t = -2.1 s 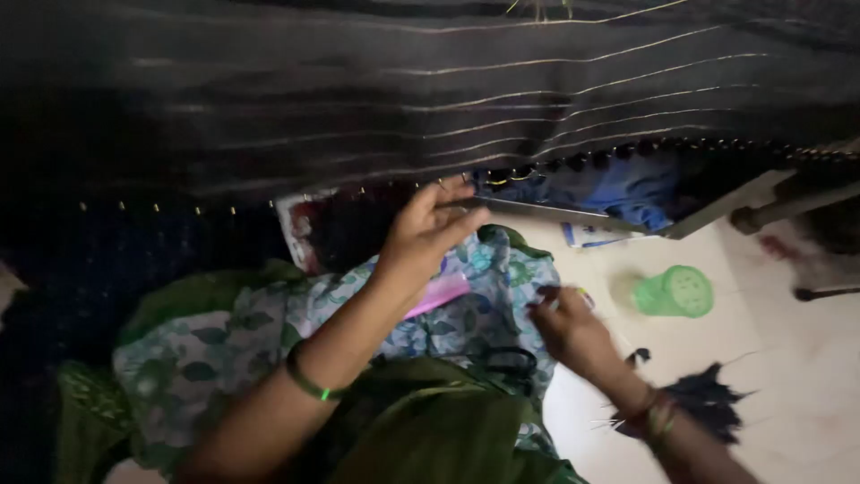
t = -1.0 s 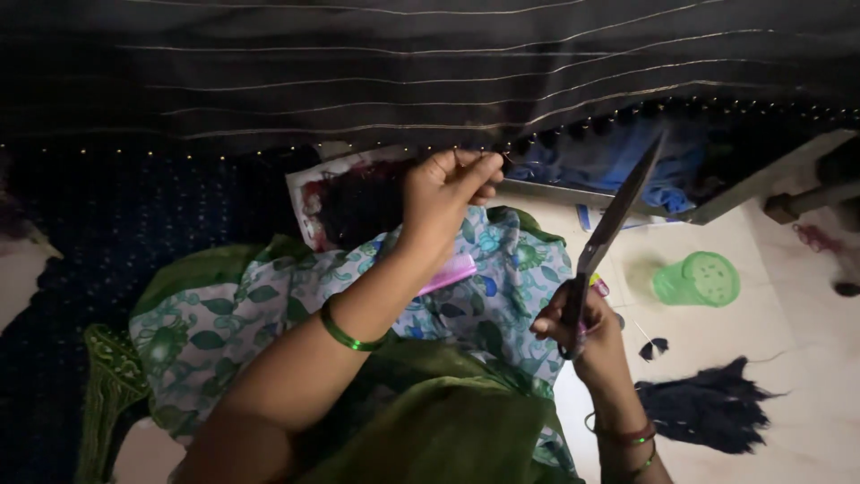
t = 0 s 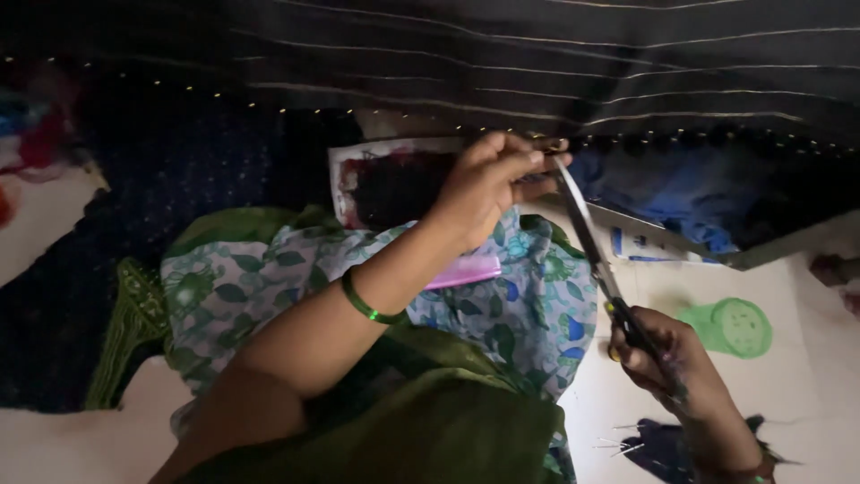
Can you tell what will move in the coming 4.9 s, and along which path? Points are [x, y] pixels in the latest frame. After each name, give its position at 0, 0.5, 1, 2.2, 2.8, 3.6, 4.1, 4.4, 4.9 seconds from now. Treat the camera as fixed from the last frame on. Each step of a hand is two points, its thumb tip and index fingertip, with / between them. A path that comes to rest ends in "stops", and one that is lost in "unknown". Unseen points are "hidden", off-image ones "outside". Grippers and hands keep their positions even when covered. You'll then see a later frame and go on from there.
black-handled scissors: [605, 280] [602, 270] [660, 244] [602, 189] [591, 252] hidden hidden [495, 329] [495, 329]
needle with short black tuft: hidden hidden hidden hidden hidden [449, 211] [458, 209] [543, 208] [630, 350]
left hand: [538, 152]/[529, 152] [530, 145]/[526, 140] [547, 159]/[556, 158] [540, 167]/[545, 174] [475, 172]/[481, 174] [446, 185]/[463, 188] [427, 184]/[418, 184] [523, 169]/[514, 134] [579, 140]/[583, 129]
right hand: [625, 357]/[619, 345] [607, 341]/[616, 337] [668, 325]/[696, 311] [614, 263]/[664, 230] [633, 304]/[638, 292] [452, 228]/[442, 223] [457, 209]/[451, 216] [542, 226]/[535, 227] [624, 360]/[629, 359]

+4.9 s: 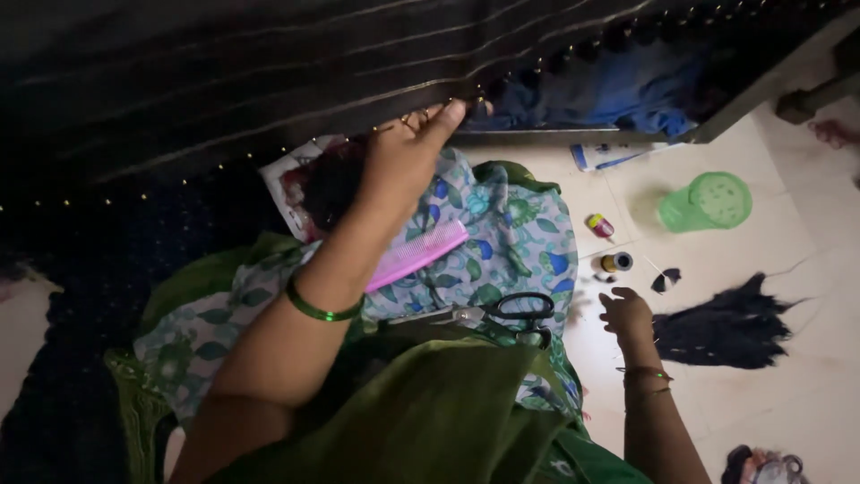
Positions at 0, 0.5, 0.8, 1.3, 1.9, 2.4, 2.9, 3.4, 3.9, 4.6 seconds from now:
needle with short black tuft: [606, 280] hidden hidden hidden [610, 292] [610, 292] [614, 282] [633, 253] stops
needle with long black thread bundle: hidden hidden hidden hidden hidden hidden hidden hidden [699, 305] [800, 226]
left hand: [452, 108]/[456, 95] [340, 151]/[336, 144] [418, 133]/[401, 150] [452, 85]/[496, 81] [482, 112]/[494, 111] [396, 163]/[412, 143] [368, 186]/[386, 182] [368, 188]/[382, 184] [366, 195]/[380, 190] [364, 178]/[381, 185]
right hand: [604, 291]/[609, 288] [595, 246]/[607, 238] [580, 257]/[591, 248] [578, 260]/[589, 251] [640, 291]/[655, 287] [631, 309]/[639, 312] [609, 305]/[608, 308] [635, 288]/[650, 293] [634, 306]/[649, 310] [780, 238]/[792, 234]

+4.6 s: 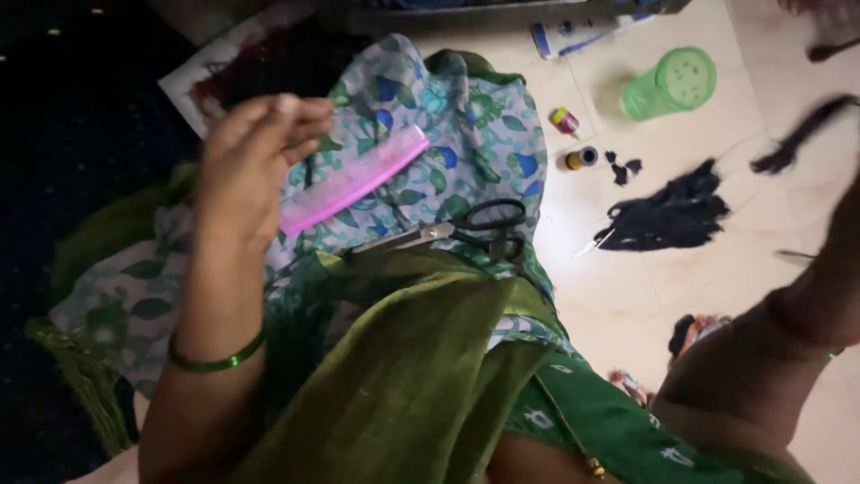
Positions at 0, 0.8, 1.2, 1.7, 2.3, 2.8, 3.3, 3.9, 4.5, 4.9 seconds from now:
pink comb: [355, 180] [355, 180] [355, 180] [355, 180] [378, 216] [540, 102] [545, 95] [523, 100] [527, 107] [536, 95]
needle with long black thread bundle: [809, 129] [574, 81] [458, 51] [399, 95] [581, 73] [486, 148] [472, 153] [458, 162] [459, 166] [469, 166]
left hand: [286, 101]/[311, 109] [424, 203]/[424, 228] [393, 97]/[379, 75] [421, 6]/outside [534, 59]/[530, 34] [424, 169]/[421, 175] [405, 176]/[404, 184] [385, 194]/[386, 199] [385, 198]/[386, 198] [398, 200]/[398, 203]
right hand: [784, 146]/[798, 140] outside outside [501, 74]/[508, 64] [415, 224]/[391, 199] [550, 154]/[557, 139] [548, 150]/[554, 135] [538, 155]/[550, 140] [545, 159]/[555, 142] [545, 153]/[554, 131]

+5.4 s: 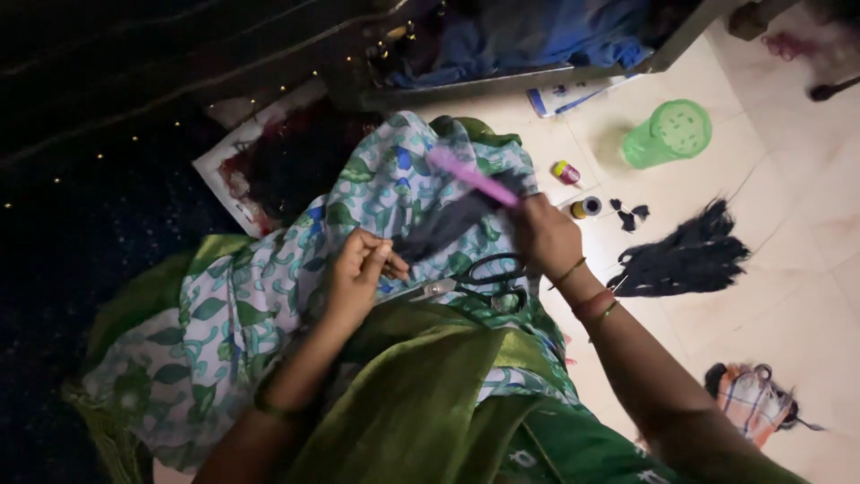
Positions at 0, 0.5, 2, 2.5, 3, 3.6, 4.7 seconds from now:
pink comb: [480, 180] [581, 148] [313, 336] stops
needle with long black thread bundle: [454, 222] [466, 217] [369, 261] [451, 224] [565, 160] [477, 202] [407, 174]
left hand: [387, 245]/[387, 247] [391, 249]/[392, 252] [370, 281]/[362, 257] [388, 281]/[373, 289] [369, 143]/[374, 111] [365, 134]/[371, 132] [380, 185]/[379, 174]
right hand: [532, 211]/[535, 192] [564, 196]/[570, 189] [390, 266]/[378, 254] [643, 73]/[619, 74] [603, 97]/[591, 97] [523, 127]/[520, 115] [436, 162]/[402, 151]

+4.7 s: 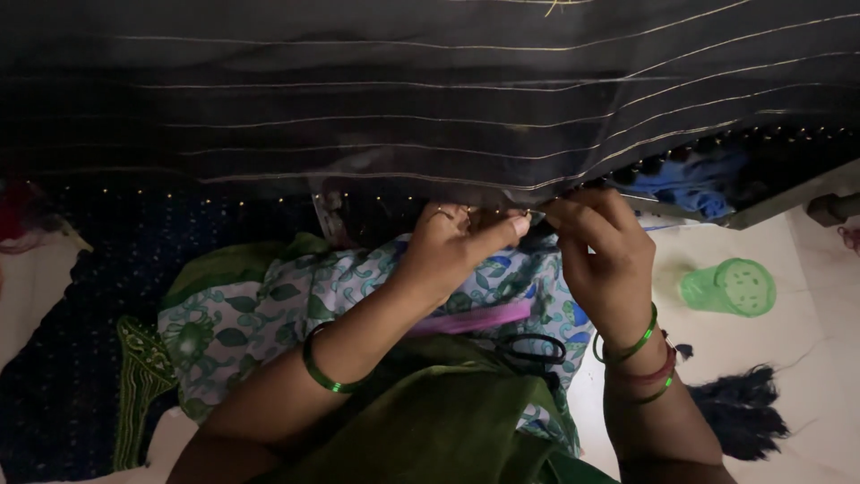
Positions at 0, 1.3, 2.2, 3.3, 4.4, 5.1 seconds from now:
needle with long black thread bundle: [544, 223] [539, 219] [529, 220] [519, 235] [520, 251] [552, 215]
left hand: [520, 224]/[519, 216] [521, 231]/[522, 230] [522, 228]/[512, 214] [531, 219]/[541, 192] [531, 208]/[547, 234] [526, 212]/[531, 239]
right hand: [569, 221]/[550, 204] [569, 217]/[551, 207] [546, 217]/[540, 209] [577, 217]/[590, 218] [568, 214]/[586, 229] [781, 150]/[783, 160]

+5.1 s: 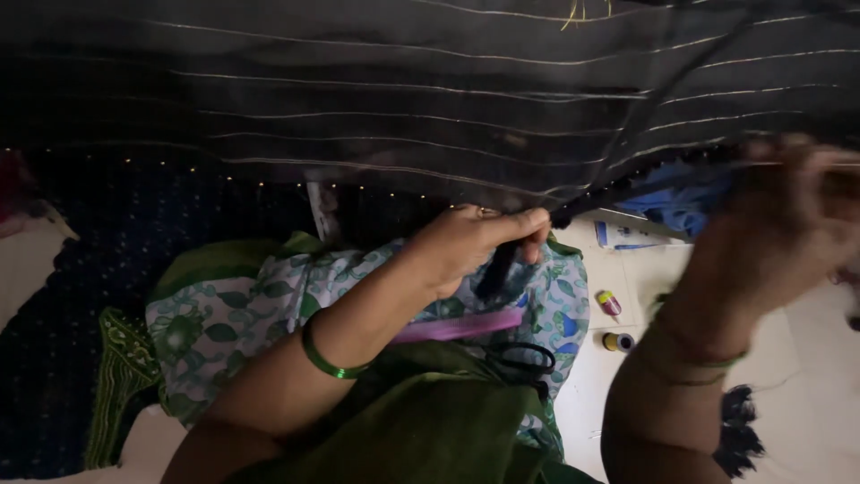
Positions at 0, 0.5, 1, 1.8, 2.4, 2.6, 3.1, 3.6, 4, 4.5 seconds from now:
pink comb: [456, 325] [456, 325] [456, 325] [456, 325] [456, 325] [439, 327] [459, 289] [535, 223] [531, 225] [534, 249]
needle with long black thread bundle: [564, 215] [626, 203] [636, 271] [498, 230] [516, 226] [487, 234] [487, 223] [493, 241] [484, 234] [507, 216]
left hand: [539, 211]/[543, 238] [529, 212]/[532, 230] [514, 213]/[518, 213] [499, 218]/[514, 223] [533, 178]/[544, 173] [531, 189]/[536, 188] [522, 181]/[527, 190] [525, 188]/[530, 198] stops

